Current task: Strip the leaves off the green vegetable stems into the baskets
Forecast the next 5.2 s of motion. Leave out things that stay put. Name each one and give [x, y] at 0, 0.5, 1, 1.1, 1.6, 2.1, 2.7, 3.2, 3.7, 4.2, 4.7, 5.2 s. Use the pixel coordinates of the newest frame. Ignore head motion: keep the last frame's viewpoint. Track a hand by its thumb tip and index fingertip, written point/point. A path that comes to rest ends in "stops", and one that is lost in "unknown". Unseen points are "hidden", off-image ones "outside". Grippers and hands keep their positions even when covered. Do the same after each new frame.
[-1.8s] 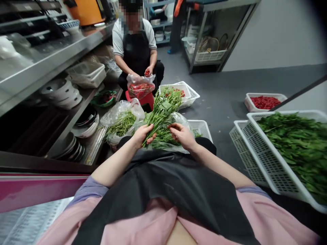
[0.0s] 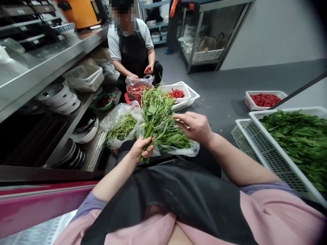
bunch of leafy green vegetable stems: [155, 116] [158, 117] [153, 118] [152, 116] [145, 112] [147, 112] [140, 109] [127, 107] [106, 111] [98, 118] [131, 118] [145, 115]
left hand: [151, 139]/[153, 142] [152, 140]/[152, 144] [151, 138]/[152, 143] [149, 137]/[151, 142] [140, 134]/[141, 142] [140, 132]/[141, 141] [136, 132]/[139, 141] [126, 130]/[130, 138] [112, 132]/[116, 139] [112, 139]/[117, 143] [132, 132]/[134, 135] [143, 133]/[141, 139]
right hand: [177, 121]/[177, 121] [174, 115]/[175, 120] [308, 74]/[280, 84] [246, 82]/[232, 88] [170, 123]/[165, 122] [153, 125]/[151, 128] [169, 127]/[168, 129] [170, 146]/[170, 144] [187, 79]/[185, 86] [116, 105]/[118, 100] [141, 120]/[145, 117] [168, 125]/[170, 124]

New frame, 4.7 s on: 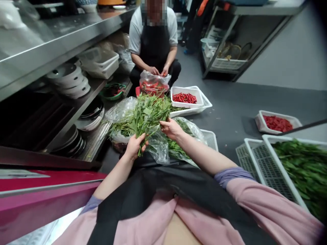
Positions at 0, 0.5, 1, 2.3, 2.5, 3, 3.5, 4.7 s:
bunch of leafy green vegetable stems: [147, 118] [165, 119] [173, 129] [160, 125] [167, 128] [172, 132] [166, 131] [164, 129]
left hand: [147, 133]/[146, 136] [161, 140]/[155, 144] [167, 148]/[159, 156] [152, 148]/[149, 154] [155, 151]/[151, 156] [158, 151]/[150, 158] [154, 154]/[150, 159] [161, 151]/[158, 148]
right hand: [158, 122]/[161, 119] [187, 135]/[188, 134] [192, 136]/[200, 122] [296, 126]/[291, 122] [204, 133]/[197, 131] [205, 134]/[203, 134] [295, 126]/[294, 124] [225, 131]/[216, 132]

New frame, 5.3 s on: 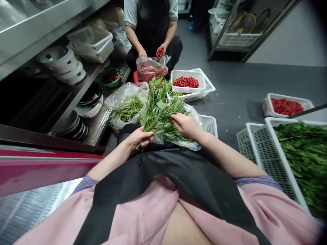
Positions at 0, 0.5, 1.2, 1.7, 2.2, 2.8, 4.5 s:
left hand: [154, 133]/[157, 128] [158, 127]/[158, 130] [160, 130]/[155, 130] [161, 132]/[157, 131] [158, 130]/[155, 130] [151, 128]/[151, 131] [146, 127]/[148, 134]
right hand: [173, 122]/[168, 120] [169, 121]/[166, 117] [169, 127]/[169, 128] [168, 119]/[165, 116] [194, 84]/[187, 88] [272, 62]/[268, 74] outside/[322, 66]

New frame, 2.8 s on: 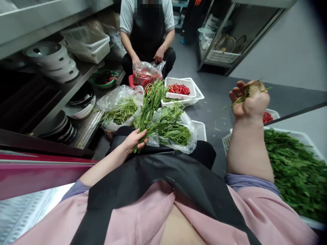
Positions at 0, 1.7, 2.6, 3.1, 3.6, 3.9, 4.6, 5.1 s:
right hand: [250, 79]/[248, 89] [300, 74]/[285, 86] [178, 121]/[176, 118] [181, 117]/[173, 116] [180, 120]/[176, 121] [180, 115]/[178, 114] [213, 102]/[210, 103] [177, 112]/[171, 106]

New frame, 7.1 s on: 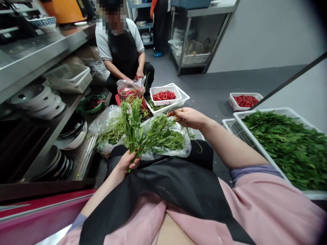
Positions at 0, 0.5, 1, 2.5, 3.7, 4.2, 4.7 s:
bunch of leafy green vegetable stems: [143, 132] [144, 131] [145, 133] [115, 134] [121, 130] [118, 134] [124, 133]
left hand: [135, 153]/[137, 154] [139, 151]/[142, 151] [137, 155]/[140, 155] [118, 149]/[124, 149] [121, 151]/[125, 154] [120, 151]/[125, 152] [125, 149]/[129, 149]
right hand: [170, 112]/[169, 118] [169, 109]/[172, 117] [222, 79]/[222, 87] [114, 113]/[115, 110] [118, 71]/[115, 74] [113, 104]/[112, 101] [129, 137]/[129, 132]

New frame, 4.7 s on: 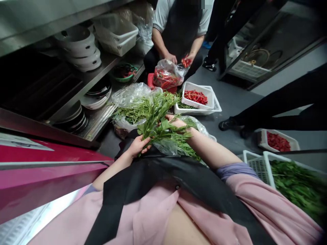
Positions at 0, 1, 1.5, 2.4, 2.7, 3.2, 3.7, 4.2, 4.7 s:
bunch of leafy green vegetable stems: [155, 120] [168, 119] [163, 118] [158, 113] [156, 112] [130, 110] [152, 116] [172, 121] [183, 130]
left hand: [151, 138]/[152, 138] [156, 138]/[156, 141] [157, 141]/[158, 141] unknown
right hand: [159, 127]/[159, 122] [179, 126]/[182, 124] [183, 132]/[181, 127] [188, 124]/[187, 122] [187, 115]/[186, 115] unknown

